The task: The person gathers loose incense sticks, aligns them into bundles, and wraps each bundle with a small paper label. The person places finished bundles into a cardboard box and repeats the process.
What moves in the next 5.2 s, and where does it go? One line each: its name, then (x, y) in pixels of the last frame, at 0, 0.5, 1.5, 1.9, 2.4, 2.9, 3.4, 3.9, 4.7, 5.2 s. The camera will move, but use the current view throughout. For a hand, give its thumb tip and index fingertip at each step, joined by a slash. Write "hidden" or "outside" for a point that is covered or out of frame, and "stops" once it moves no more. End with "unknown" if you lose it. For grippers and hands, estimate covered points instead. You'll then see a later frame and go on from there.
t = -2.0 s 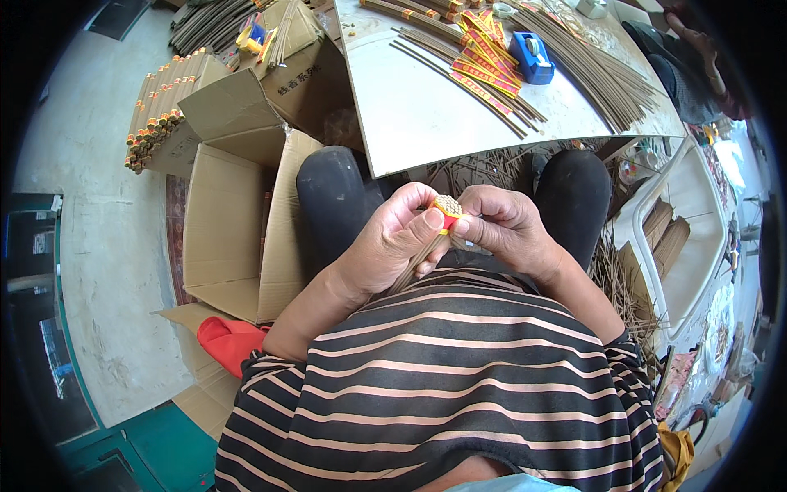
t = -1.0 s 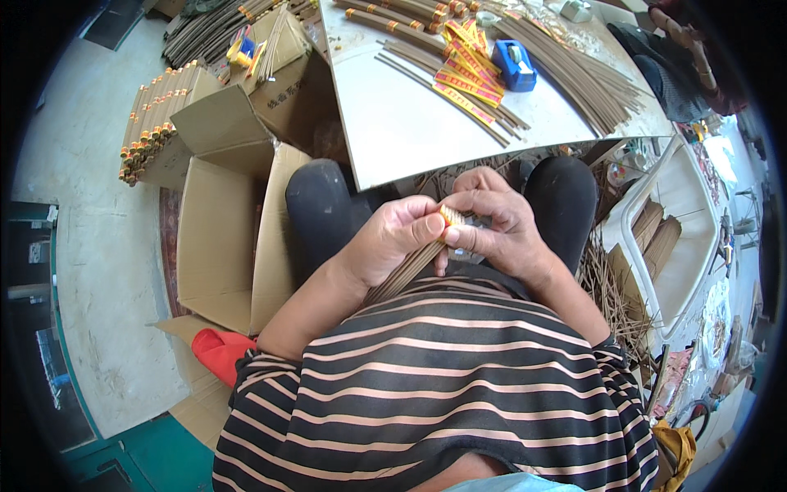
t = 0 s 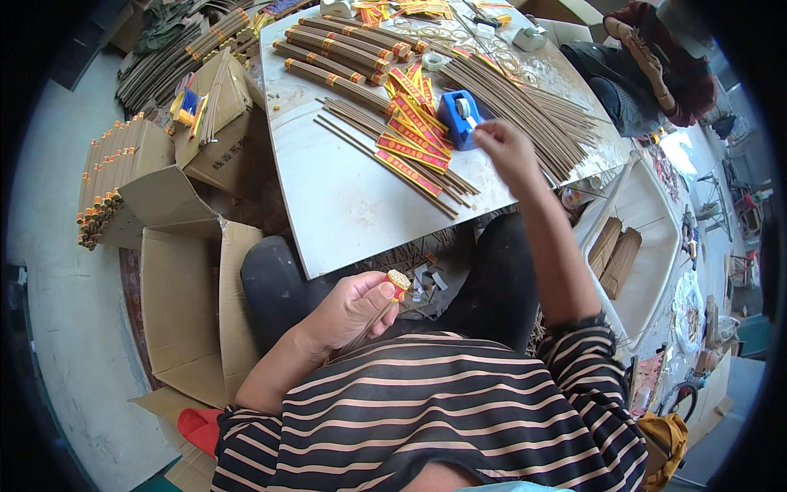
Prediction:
labeled incense bundle: (373, 317) (369, 309) (369, 313) (371, 313) (339, 319) (338, 335) (344, 328) (348, 325) (345, 334) (342, 338)
left hand: (393, 283)/(401, 301) (388, 274)/(398, 291) (388, 276)/(400, 295) (389, 275)/(400, 293) (358, 272)/(374, 279) (377, 299)/(380, 283) (380, 299)/(384, 280) (385, 299)/(388, 280) (379, 306)/(389, 294) (354, 286)/(381, 301)
right hand: (473, 135)/(475, 131) (470, 118)/(482, 121) (482, 134)/(485, 140) (479, 134)/(480, 139) (422, 260)/(427, 265) (371, 314)/(377, 309) (374, 299)/(382, 294) (377, 298)/(388, 293) (377, 299)/(397, 288) (379, 297)/(401, 279)

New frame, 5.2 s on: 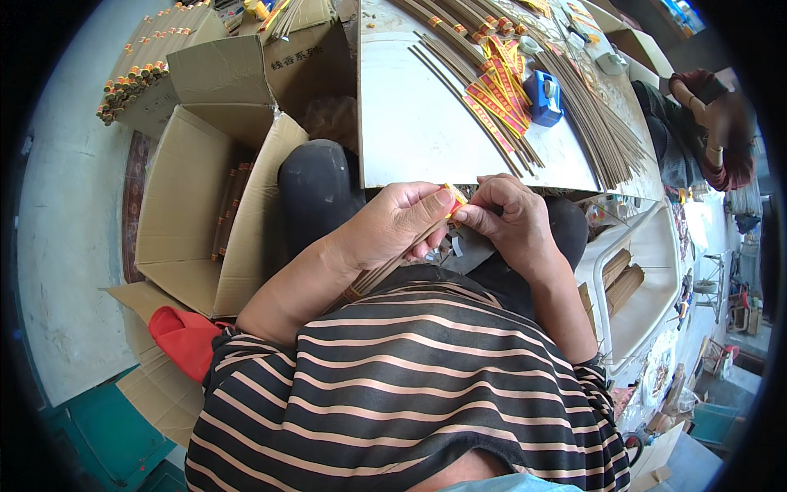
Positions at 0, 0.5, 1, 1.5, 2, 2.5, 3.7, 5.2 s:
labeled incense bundle: (403, 248) (403, 250) (412, 239) (417, 240) (412, 253) (419, 146) (402, 141) (378, 131)
left hand: (449, 191)/(458, 220) (446, 174)/(471, 174) (445, 171)/(476, 172) (445, 177)/(491, 188) (438, 184)/(486, 216) outside outside (400, 84)/(381, 93)
right hand: (456, 216)/(480, 207) (457, 219)/(464, 203) (459, 215)/(471, 204) (458, 235)/(476, 191) (453, 203)/(468, 168) (383, 195)/(383, 180) (415, 221)/(404, 199) (382, 211)/(390, 209)

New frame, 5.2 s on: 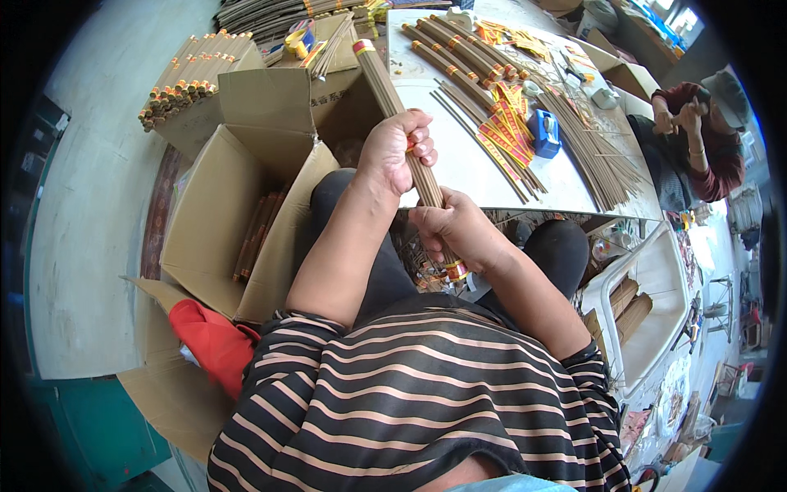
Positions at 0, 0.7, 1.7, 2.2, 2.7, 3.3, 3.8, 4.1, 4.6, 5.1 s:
labeled incense bundle: (411, 150) (417, 154) (416, 152) (405, 138) (337, 105) (245, 198) (298, 244) (311, 249) hidden hidden
left hand: (428, 115)/(414, 122) (400, 78)/(412, 97) (427, 99)/(416, 112) (400, 93)/(410, 107) (322, 93)/(342, 84) (249, 193)/(248, 191) (300, 250)/(297, 248) (308, 263)/(308, 258) (264, 141)/(266, 139) (487, 122)/(490, 124)
right hand: (412, 214)/(418, 215) (429, 218)/(434, 217) (414, 215)/(421, 212) (441, 181)/(421, 194) (446, 177)/(430, 182) (427, 189)/(423, 192) (404, 191)/(411, 193) (402, 190)/(409, 192) (509, 167)/(513, 164) (584, 182)/(596, 174)

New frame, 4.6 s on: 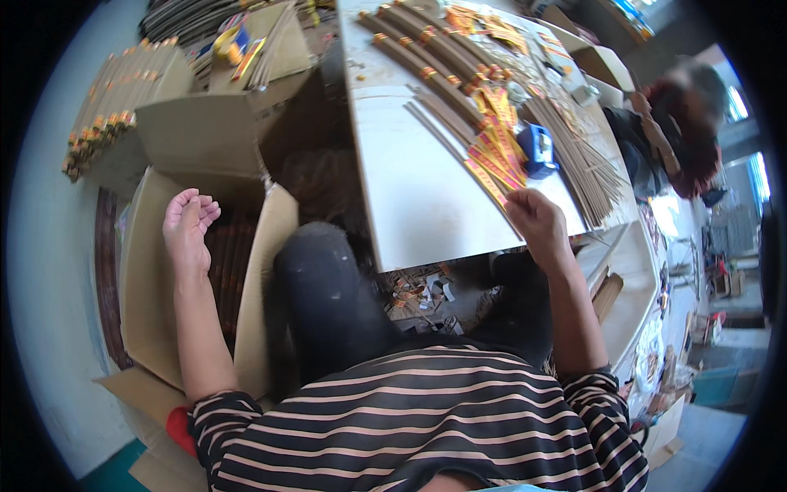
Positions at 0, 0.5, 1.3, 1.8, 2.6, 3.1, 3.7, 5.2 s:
bunch of loose incense sticks: hidden (560, 148) (561, 142) (566, 125) (424, 137) (439, 127) (447, 137) (398, 117)
left hand: (199, 200)/(200, 194) (489, 159)/(490, 159) (473, 159)/(473, 161) (475, 162)/(476, 166) (467, 129)/(459, 121) (475, 131)/(469, 128) (485, 140)/(475, 135) (444, 77)/(434, 91)
right hand: (509, 206)/(510, 199) (570, 194)/(581, 183) (571, 179)/(573, 175) (575, 170)/(578, 173) (467, 218)/(482, 210) (473, 180)/(474, 147) (574, 122)/(564, 109) (601, 266)/(598, 253)

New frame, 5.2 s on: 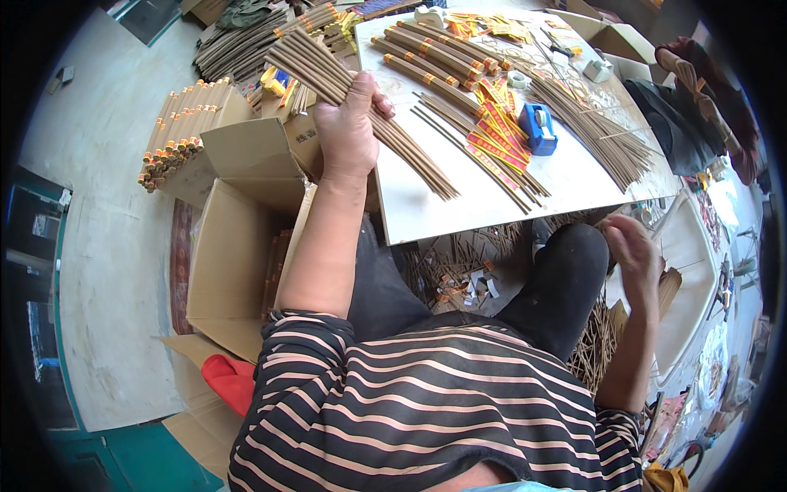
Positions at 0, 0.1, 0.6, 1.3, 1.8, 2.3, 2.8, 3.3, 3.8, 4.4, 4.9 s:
bunch of loose incense sticks: (363, 113) (377, 135) (422, 171) (435, 177) (427, 180) (426, 178) (422, 183) (419, 187) (414, 182) stops
left hand: (369, 78)/(372, 88) (359, 83)/(368, 97) (415, 138)/(421, 138) (418, 178)/(440, 146) (426, 160)/(432, 148) (413, 157)/(436, 147) (421, 163)/(422, 146) (413, 154)/(418, 161) (390, 142)/(392, 155) (398, 140)/(398, 156) (402, 142)/(400, 157)
right hand: (610, 232)/(608, 219) (560, 217)/(554, 204) (438, 233)/(439, 227) (463, 205)/(445, 213) (457, 210)/(440, 218) (450, 215)/(438, 219) (437, 232)/(436, 225) (433, 248)/(440, 246) (592, 160)/(596, 158) (601, 160)/(603, 158) (604, 141)/(610, 146)

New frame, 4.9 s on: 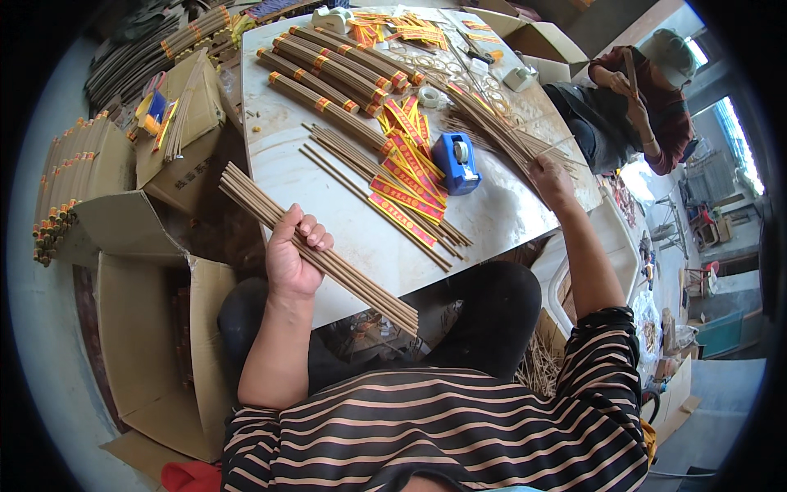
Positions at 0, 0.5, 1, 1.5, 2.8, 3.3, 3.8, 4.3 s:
bunch of loose incense sticks: (317, 251) (320, 249) (311, 242) (257, 235) (310, 183) (310, 193) (311, 191) (292, 191)
small bunch of loose incense sticks: (498, 133) (523, 119) (331, 211) hidden hidden hidden hidden hidden
single incense stick: hidden hidden hidden hidden hidden hidden (306, 247) (719, 263)
left hand: (293, 205)/(293, 226) (299, 203)/(301, 220) (303, 207)/(323, 197) (284, 225)/(281, 210) (352, 199)/(338, 198) (356, 207)/(343, 207) (357, 209)/(343, 200) (341, 197)/(332, 193)
right hand: (529, 164)/(534, 168) (530, 149)/(530, 160) (367, 259)/(368, 263) (366, 277)/(367, 250) (405, 262)/(399, 246) (309, 194)/(297, 141) (320, 185)/(343, 153) unknown

